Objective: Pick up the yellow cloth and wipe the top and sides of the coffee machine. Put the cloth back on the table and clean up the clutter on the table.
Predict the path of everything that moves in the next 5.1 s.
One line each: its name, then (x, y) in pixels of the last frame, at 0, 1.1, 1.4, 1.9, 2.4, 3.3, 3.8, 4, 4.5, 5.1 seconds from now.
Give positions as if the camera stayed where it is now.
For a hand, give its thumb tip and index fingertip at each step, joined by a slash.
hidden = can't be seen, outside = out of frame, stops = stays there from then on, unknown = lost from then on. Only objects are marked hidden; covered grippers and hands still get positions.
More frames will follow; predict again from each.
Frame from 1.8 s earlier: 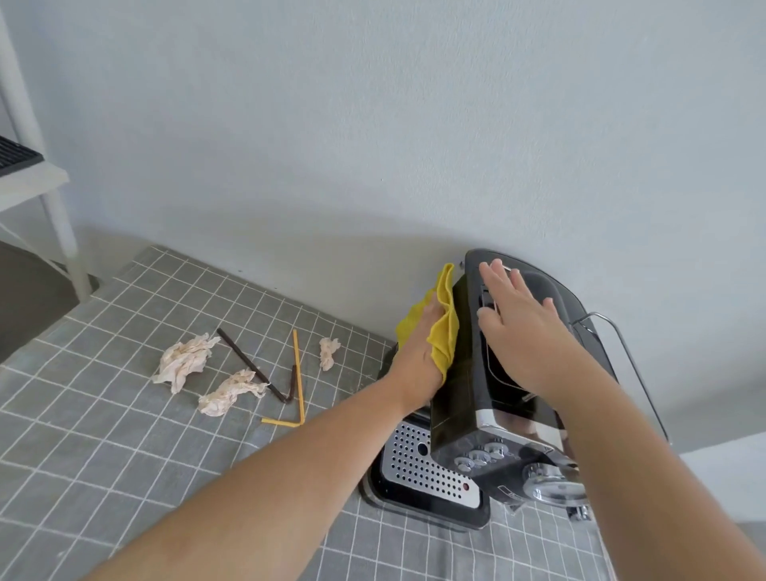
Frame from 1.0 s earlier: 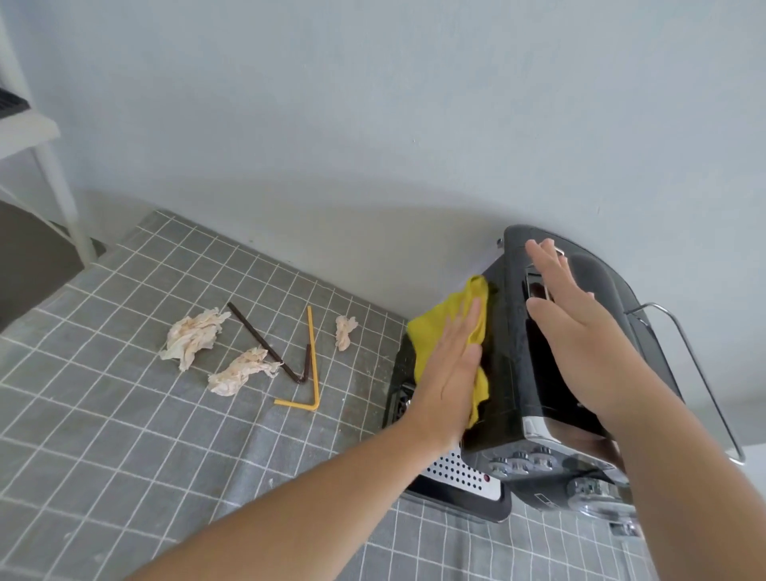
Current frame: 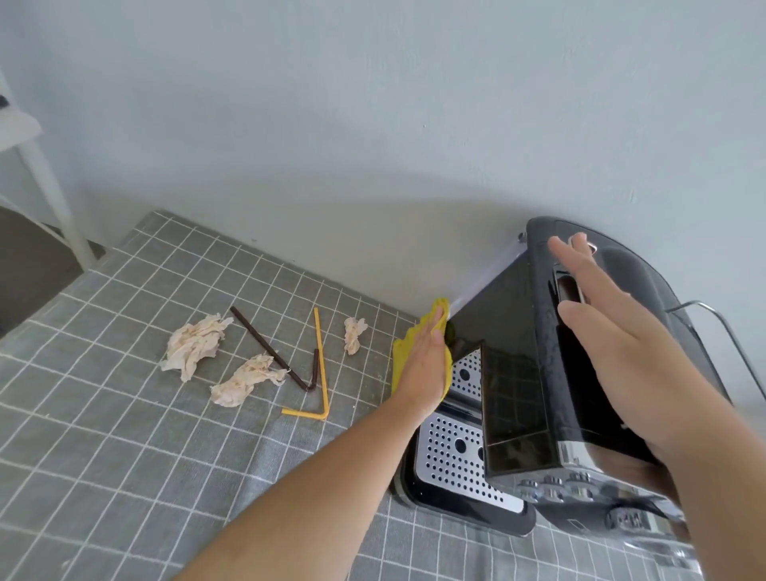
yellow cloth: (413, 341) (407, 364) (412, 350) (484, 292) (488, 288) (494, 400) outside outside outside outside
left hand: (443, 322)/(443, 303) (426, 358)/(422, 349) (422, 329)/(425, 308) (524, 284)/(520, 244) (554, 264)/(532, 235) (568, 397)/(530, 339) outside outside outside outside

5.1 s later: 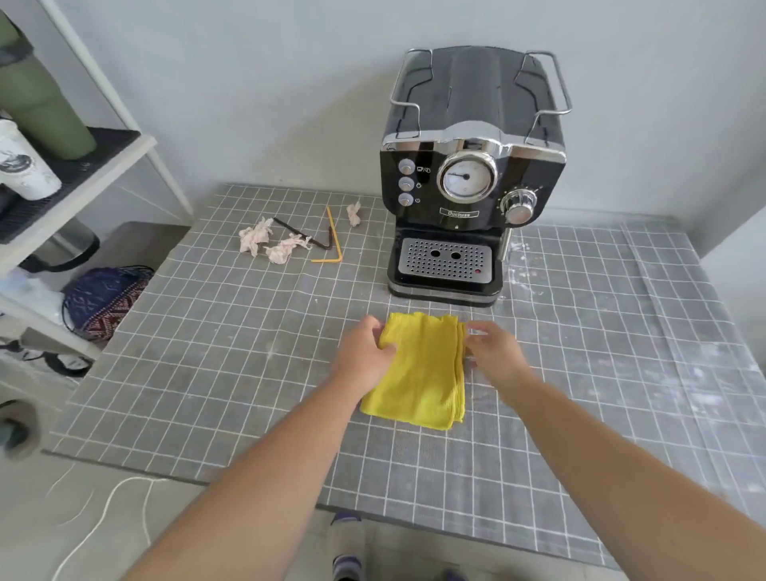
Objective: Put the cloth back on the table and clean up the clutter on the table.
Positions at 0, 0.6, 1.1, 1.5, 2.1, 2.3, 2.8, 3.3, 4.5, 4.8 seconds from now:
dark brown bent straw: (304, 235) (304, 235) (304, 235) (320, 249) (332, 244) (322, 254) (537, 400) outside outside outside
yellow bent straw: (334, 238) (334, 238) (334, 238) (333, 234) (341, 232) (344, 232) (642, 434) outside outside outside
left hand: (395, 342)/(384, 330) (403, 373)/(399, 330) (315, 297)/(306, 262) (281, 224)/(290, 220) (285, 215)/(289, 214) (272, 222)/(277, 220) (520, 392)/(522, 386) outside outside (491, 362)/(491, 324)
right hand: (468, 338)/(464, 326) (428, 377)/(437, 339) (359, 297)/(359, 285) (331, 238)/(336, 245) (343, 242)/(344, 250) (346, 247)/(348, 251) (651, 495)/(661, 508) outside outside (599, 409)/(605, 385)

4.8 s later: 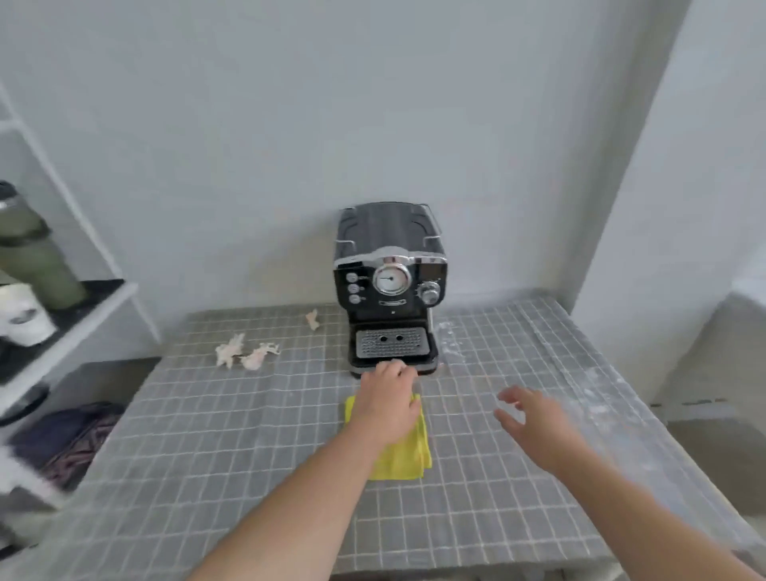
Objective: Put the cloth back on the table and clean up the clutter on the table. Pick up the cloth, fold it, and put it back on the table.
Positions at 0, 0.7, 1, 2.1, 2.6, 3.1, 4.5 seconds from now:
medium crumpled tissue: (259, 356) (259, 356) (251, 354) (625, 496) outside outside hidden
small crumpled tissue: (312, 319) (312, 319) (302, 318) (716, 522) outside outside hidden
left hand: (421, 395)/(416, 371) (247, 357)/(237, 330) (249, 354)/(256, 341) (619, 493)/(640, 487) outside outside (351, 406)/(351, 377)
right hand: (496, 408)/(498, 394) (281, 335)/(286, 320) (299, 328)/(297, 322) (736, 548)/(705, 528) outside outside (404, 399)/(401, 383)

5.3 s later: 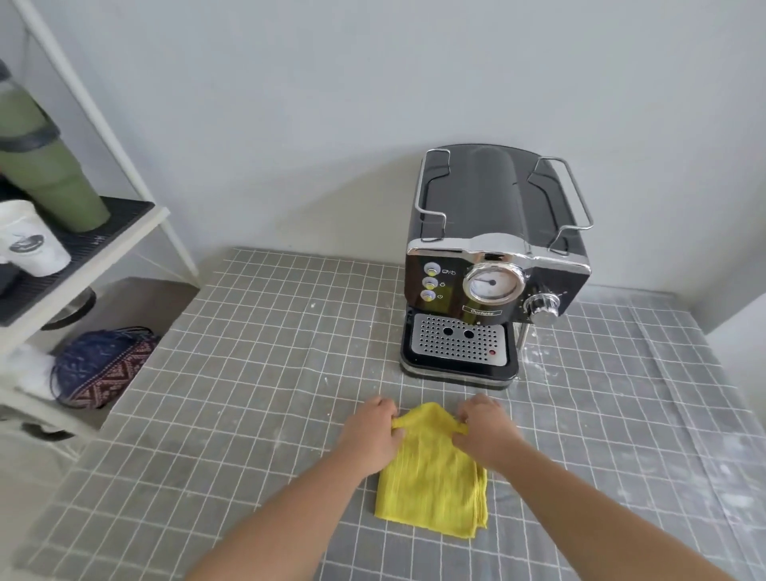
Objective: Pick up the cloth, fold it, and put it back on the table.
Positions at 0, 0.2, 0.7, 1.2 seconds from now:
yellow cloth: (431, 472) (414, 454) (184, 469) (154, 474)
left hand: (405, 423)/(399, 414) (379, 404)/(376, 405) (134, 432)/(128, 437) (131, 448)/(123, 416)
right hand: (456, 432)/(455, 424) (441, 424)/(440, 412) (214, 437)/(194, 437) (165, 442)/(166, 405)

